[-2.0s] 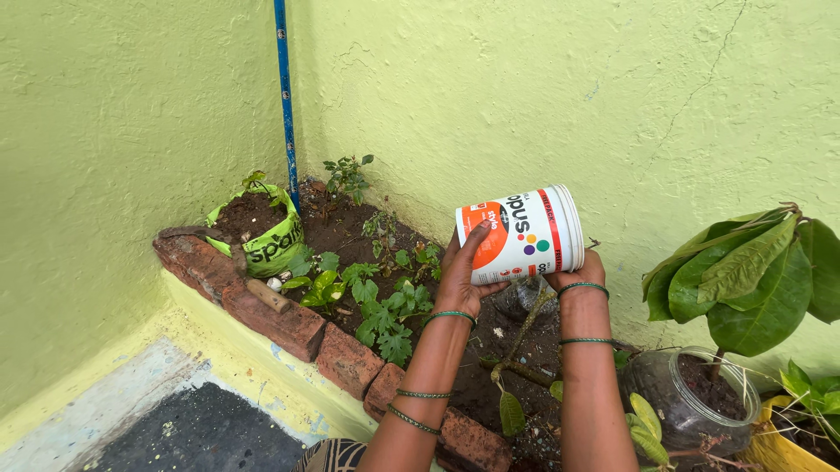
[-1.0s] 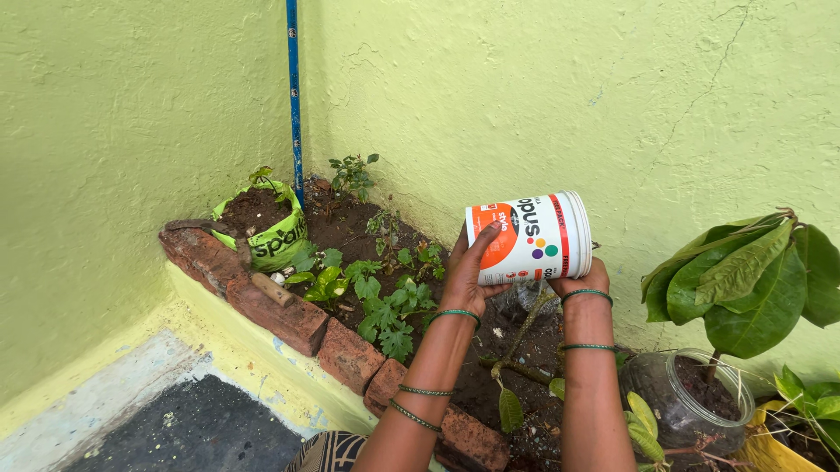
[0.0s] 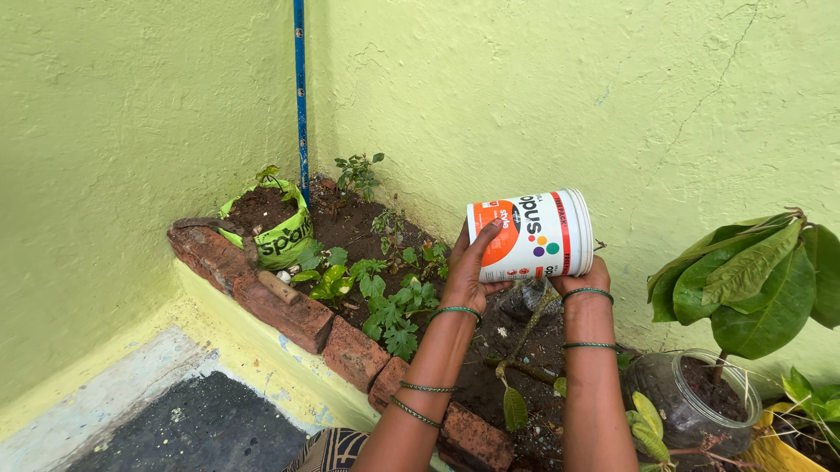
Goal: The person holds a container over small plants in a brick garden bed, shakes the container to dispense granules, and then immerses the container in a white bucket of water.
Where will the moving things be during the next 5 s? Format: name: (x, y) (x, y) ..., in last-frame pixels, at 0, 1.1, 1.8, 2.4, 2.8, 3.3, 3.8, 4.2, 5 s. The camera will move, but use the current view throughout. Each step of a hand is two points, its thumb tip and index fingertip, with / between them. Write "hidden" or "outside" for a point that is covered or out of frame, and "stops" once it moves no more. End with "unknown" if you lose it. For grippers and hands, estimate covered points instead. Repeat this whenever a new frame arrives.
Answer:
white plastic paint container with orange label: (529, 236) (521, 234) (474, 221) (445, 219) (428, 217) (417, 215) (408, 213) (400, 213) (393, 211)
left hand: (497, 224)/(480, 216) (489, 224)/(477, 216) (438, 209)/(426, 205) (405, 211)/(400, 213) (387, 210)/(378, 209) (374, 210)/(376, 213) (366, 209)/(365, 214) (359, 206)/(357, 210) (350, 203)/(344, 205)
right hand: (579, 247)/(564, 228) (574, 244)/(559, 225) (523, 229)/(511, 213) (495, 224)/(480, 210) (479, 221)/(465, 207) (471, 216)/(456, 204) (459, 209)/(444, 199) (450, 211)/(434, 200) (444, 210)/(430, 198)

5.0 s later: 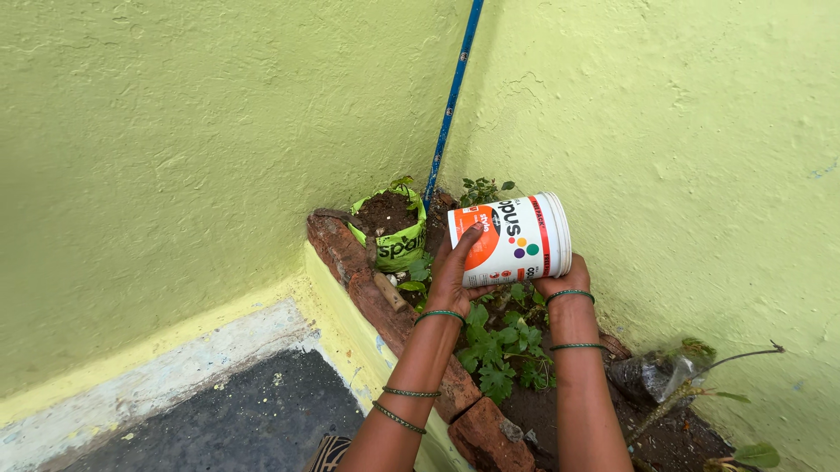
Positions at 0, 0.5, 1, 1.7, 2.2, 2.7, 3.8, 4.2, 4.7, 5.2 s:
left hand: (478, 228)/(464, 225) (477, 226)/(467, 223) (477, 226)/(466, 223) (475, 225)/(461, 222) (479, 226)/(466, 222) (478, 219)/(472, 221) (470, 215)/(470, 225) (463, 212)/(472, 223) (468, 213)/(476, 223) (473, 213)/(483, 225)

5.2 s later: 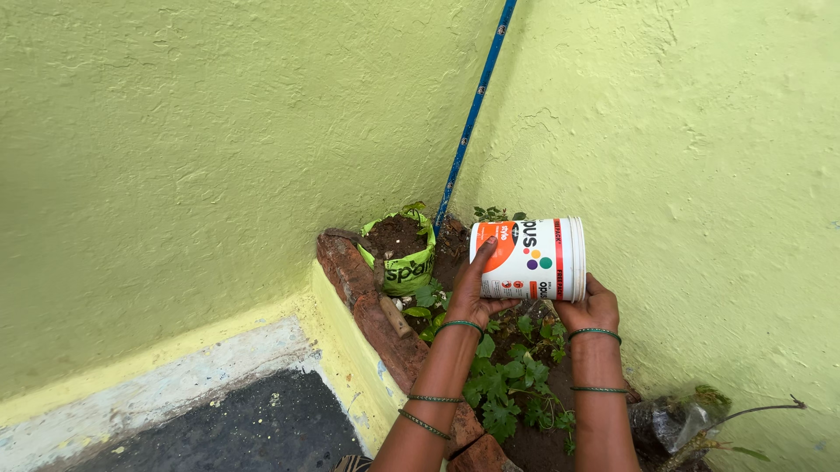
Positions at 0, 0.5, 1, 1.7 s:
right hand: (587, 277)/(571, 262) (586, 277)/(570, 261) (585, 280)/(570, 264) (576, 291)/(560, 277)

